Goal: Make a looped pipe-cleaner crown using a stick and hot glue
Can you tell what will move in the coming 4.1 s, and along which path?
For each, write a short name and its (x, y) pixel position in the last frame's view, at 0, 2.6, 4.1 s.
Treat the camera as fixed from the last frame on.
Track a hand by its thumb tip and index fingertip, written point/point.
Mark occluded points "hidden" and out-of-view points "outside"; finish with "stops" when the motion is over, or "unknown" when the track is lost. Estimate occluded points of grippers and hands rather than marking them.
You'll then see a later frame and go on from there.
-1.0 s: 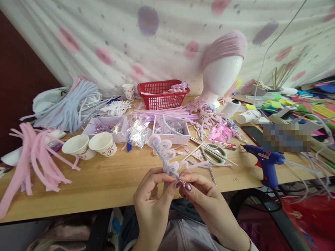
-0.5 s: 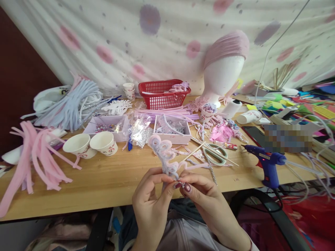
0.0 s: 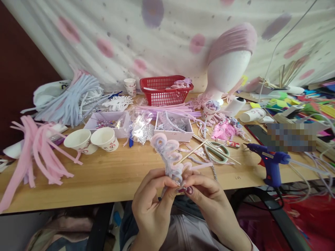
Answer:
looped pink and blue pipe-cleaner crown piece: (170, 159) (158, 158) (162, 160)
blue hot glue gun: (270, 160) hidden (229, 187)
left hand: (174, 182)/(175, 188) (164, 173)/(158, 174) (160, 179)/(160, 177)

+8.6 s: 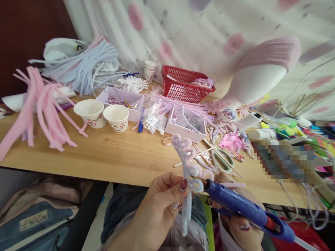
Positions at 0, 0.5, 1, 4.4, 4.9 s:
looped pink and blue pipe-cleaner crown piece: (188, 169) (189, 169) (190, 167) (185, 162) (182, 161)
blue hot glue gun: hidden hidden (240, 199) (261, 207) (283, 191)
left hand: (194, 186)/(184, 184) (194, 185)/(185, 185) (196, 186)/(186, 182) (188, 177)/(181, 178) (184, 175)/(176, 175)

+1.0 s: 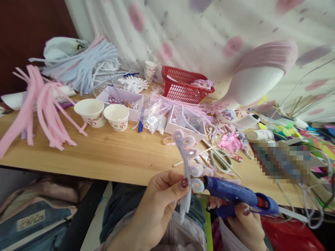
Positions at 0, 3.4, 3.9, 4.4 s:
looped pink and blue pipe-cleaner crown piece: (189, 166) (185, 162) (182, 160) (180, 157)
blue hot glue gun: (238, 197) (258, 204) (280, 190) (291, 183)
left hand: (196, 184)/(186, 181) (188, 176)/(181, 177) (184, 174)/(176, 174) (182, 175)/(173, 172)
right hand: (228, 201)/(217, 209) (238, 203)/(233, 186) unknown

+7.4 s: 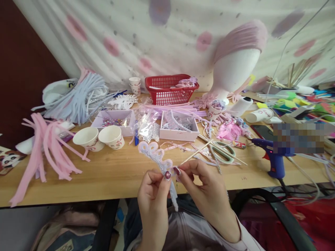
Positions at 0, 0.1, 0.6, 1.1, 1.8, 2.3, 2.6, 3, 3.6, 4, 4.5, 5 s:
looped pink and blue pipe-cleaner crown piece: (160, 160) (160, 160) (158, 160) (158, 159) (162, 156) (168, 158) (169, 154) (170, 158) (170, 159) (165, 153) (156, 153) (162, 161)
long wooden stick: (195, 153) (195, 153) (195, 153) (195, 153) (195, 153) (195, 153) (195, 153) (195, 153) (195, 153) (195, 153) (202, 148) hidden
left hand: (169, 173)/(165, 182) (169, 173)/(164, 182) (170, 172)/(166, 181) (171, 174)/(168, 180) (171, 171)/(170, 171) (173, 173)/(174, 175) (176, 173)/(179, 176) (175, 175)/(177, 185) (175, 175)/(176, 185) (169, 166)/(167, 176) (157, 166)/(156, 174) (160, 173)/(157, 182)
right hand: (178, 170)/(178, 171) (180, 169)/(180, 170) (176, 169)/(178, 172) (175, 167)/(176, 173) (178, 173)/(176, 175) (180, 175)/(178, 183) (181, 174)/(180, 182) (188, 174)/(190, 184) (206, 164)/(207, 172) (207, 154)/(199, 148) (213, 155)/(203, 152) unknown

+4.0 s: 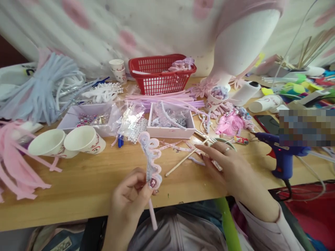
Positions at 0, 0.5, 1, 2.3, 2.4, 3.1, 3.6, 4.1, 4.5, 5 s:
looped pink and blue pipe-cleaner crown piece: (151, 160) (141, 159) (149, 168) (151, 172) (152, 172) (153, 172) stops
long wooden stick: (187, 156) (200, 154) hidden (194, 200) (193, 200) (198, 202) (197, 201) (202, 187) (203, 190) (193, 170)
left hand: (157, 178)/(154, 190) (142, 178)/(141, 186) (147, 183)/(144, 194) (145, 176)/(141, 182) stops
right hand: (205, 156)/(196, 149) (212, 158)/(200, 154) unknown

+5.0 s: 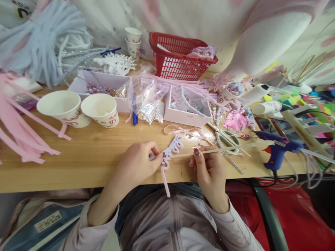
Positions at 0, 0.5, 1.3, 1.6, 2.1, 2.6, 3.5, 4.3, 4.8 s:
long wooden stick: (222, 149) (230, 162) (237, 170) (238, 178) (229, 181) (225, 203) (226, 191) (228, 186) (230, 189)
right hand: (196, 151)/(196, 155) (194, 150)/(204, 171) (198, 155)/(199, 161) (195, 165)/(200, 173) (188, 166)/(193, 174) (186, 172)/(186, 181) (188, 171)/(192, 181) (194, 167)/(197, 178) (194, 166)/(197, 179)

